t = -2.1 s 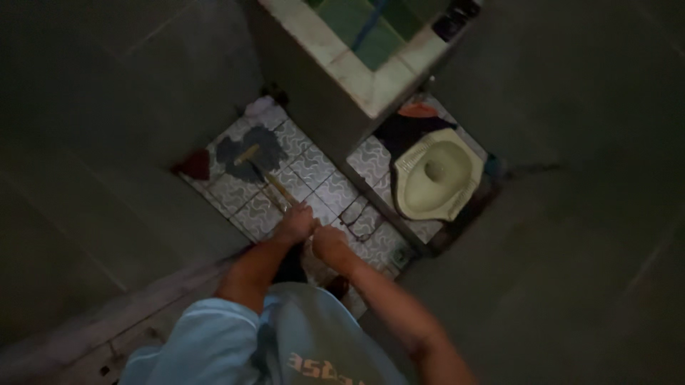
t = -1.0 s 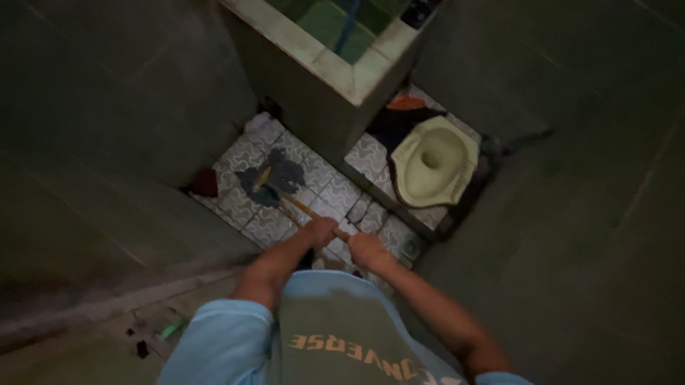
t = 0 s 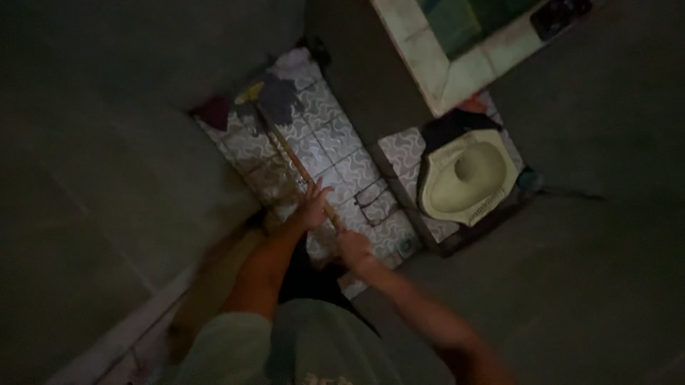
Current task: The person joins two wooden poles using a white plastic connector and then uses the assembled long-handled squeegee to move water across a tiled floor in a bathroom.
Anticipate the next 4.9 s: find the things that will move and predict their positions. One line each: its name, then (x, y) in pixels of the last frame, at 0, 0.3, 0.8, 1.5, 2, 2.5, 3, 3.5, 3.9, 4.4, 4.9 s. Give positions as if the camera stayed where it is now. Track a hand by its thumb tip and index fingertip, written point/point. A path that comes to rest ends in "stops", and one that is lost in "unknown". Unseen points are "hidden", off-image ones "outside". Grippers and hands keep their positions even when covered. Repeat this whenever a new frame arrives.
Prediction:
wooden-handled mop with grey cloth head: (285, 145) (295, 161) (332, 184) (309, 163) (309, 141) (325, 172) (320, 191) (307, 173) (287, 148) (295, 126) (293, 123)
left hand: (330, 211)/(333, 188) (345, 221)/(346, 201) (366, 239)/(380, 214) (335, 229)/(338, 215) (329, 211)/(331, 196) (357, 240)/(359, 231) (344, 251)/(343, 243) (342, 236)/(342, 228) (323, 189)/(327, 182) (335, 175)/(342, 170) (339, 183)/(335, 175)
right hand: (345, 240)/(344, 216) (358, 255)/(355, 230) (380, 271)/(380, 259) (346, 255)/(347, 238) (335, 233)/(336, 213) (371, 266)/(373, 261) (357, 278)/(359, 269) (361, 262)/(360, 252) (339, 217)/(342, 217) (357, 200)/(352, 180) (354, 191)/(354, 185)

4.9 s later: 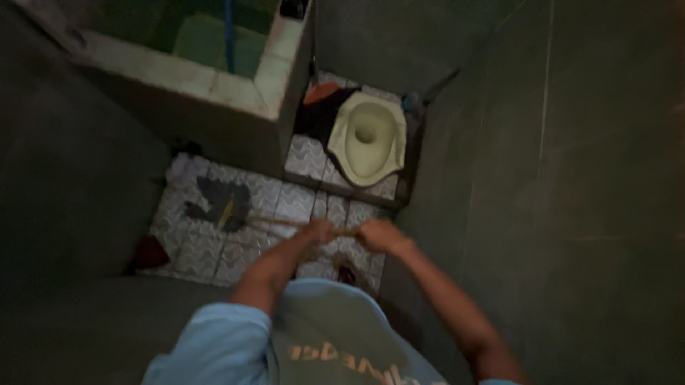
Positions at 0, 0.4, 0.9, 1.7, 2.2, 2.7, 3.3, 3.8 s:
wooden-handled mop with grey cloth head: (269, 221) (223, 229) (256, 211) (304, 217) (288, 209) (302, 203) (275, 220) (292, 214)
left hand: (340, 239)/(332, 233) (290, 245)/(283, 241) (322, 215)/(319, 213) (377, 220)/(368, 217) (333, 208)/(331, 207) (348, 214)/(354, 209) (329, 223)/(324, 221) (345, 221)/(345, 219)
right hand: (359, 241)/(354, 235) (305, 254)/(308, 250) (345, 210)/(343, 210) (409, 202)/(402, 215) (345, 193)/(344, 200) (371, 190)/(372, 204) (351, 206)/(348, 212) (367, 206)/(366, 213)

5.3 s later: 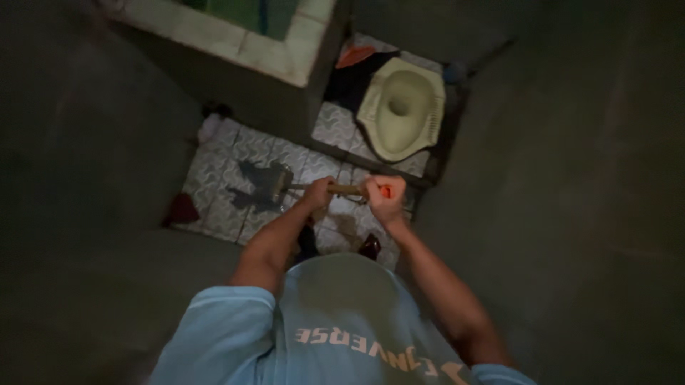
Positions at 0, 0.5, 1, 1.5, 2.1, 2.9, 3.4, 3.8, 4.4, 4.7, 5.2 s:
wooden-handled mop with grey cloth head: (302, 187) (327, 199) (291, 197) (309, 182) (291, 182) (254, 194) (311, 193) (291, 189) (251, 166) (252, 157) (241, 150)
left hand: (335, 190)/(337, 184) (360, 207)/(365, 197) (328, 208)/(329, 190) (346, 199)/(346, 198) (330, 188)/(328, 185) (310, 192)/(304, 189) (356, 208)/(358, 200) (342, 207)/(341, 203) (294, 168)/(296, 155) (308, 159)/(309, 157) (288, 169)/(285, 164)
right hand: (369, 177)/(368, 193) (406, 200)/(403, 224) (355, 209)/(358, 220) (379, 199)/(374, 210) (361, 174)/(362, 194) (334, 191)/(340, 203) (386, 212)/(382, 227) (375, 200)/(378, 218) (301, 139)/(299, 153) (326, 135)/(332, 153) (303, 178)/(304, 185)

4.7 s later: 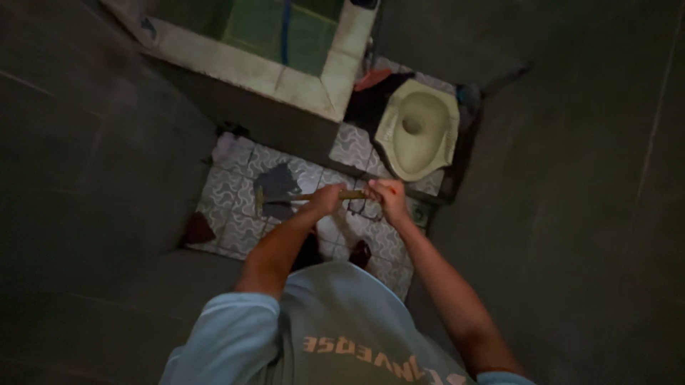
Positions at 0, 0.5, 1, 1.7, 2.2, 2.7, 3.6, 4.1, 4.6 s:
wooden-handled mop with grey cloth head: (293, 198) (280, 190) (318, 183) (272, 185) (298, 185) (296, 195) (306, 220) (301, 212) (310, 212)
left hand: (342, 196)/(343, 194) (321, 205)/(317, 200) (364, 202)/(366, 194) (322, 204)/(320, 202) (345, 203)/(350, 197) (347, 201)/(346, 200) (356, 218)/(352, 217) (356, 217)/(350, 220) (360, 216)/(359, 213)
right hand: (373, 181)/(377, 198) (344, 219)/(346, 225) (398, 194)/(398, 213) (341, 199)/(345, 214) (370, 195)/(367, 201) (373, 183)/(379, 201) (373, 224)/(381, 232) (367, 224)/(376, 236) (389, 217)/(391, 225)

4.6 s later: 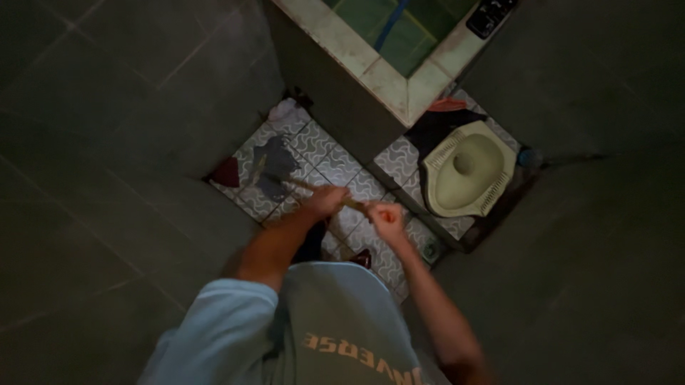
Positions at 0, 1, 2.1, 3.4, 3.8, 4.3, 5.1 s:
wooden-handled mop with grey cloth head: (294, 182) (292, 179) (265, 170) (275, 160) (247, 157) (291, 172) (317, 175)
left hand: (344, 202)/(344, 198) (339, 199)/(340, 197) (316, 190)/(310, 190) (314, 180)/(325, 168) (292, 184)/(286, 182) (325, 199)/(333, 194) (349, 209)/(348, 201)
right hand: (370, 208)/(370, 217) (370, 199)/(373, 212) (328, 191)/(335, 203) (348, 180)/(349, 195) (301, 205)/(305, 212) (356, 216)/(359, 227) (374, 215)/(369, 221)

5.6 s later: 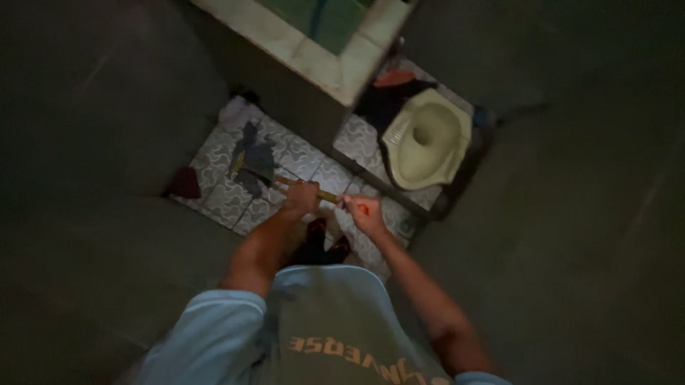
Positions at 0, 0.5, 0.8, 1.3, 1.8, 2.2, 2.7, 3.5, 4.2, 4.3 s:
wooden-handled mop with grey cloth head: (274, 179) (277, 171) (280, 187) (293, 197) (313, 207) (303, 216) (285, 201) (276, 201) (294, 175) (292, 172)
left hand: (319, 199)/(313, 193) (320, 186)/(319, 176) (321, 207)/(323, 200) (334, 212)/(320, 211) (362, 221)/(358, 218) (351, 233)/(347, 230) (323, 216)/(322, 212) (320, 210)/(325, 212) (332, 199)/(338, 202) (330, 198)/(337, 201)
right hand: (347, 199)/(344, 208) (357, 187)/(355, 188) (370, 247)/(356, 229) (366, 243)/(356, 230) (392, 273)/(386, 254) (378, 284)/(372, 268) (346, 266)/(347, 247) (346, 249)/(346, 245) (353, 243)/(348, 215) (349, 241)/(346, 215)

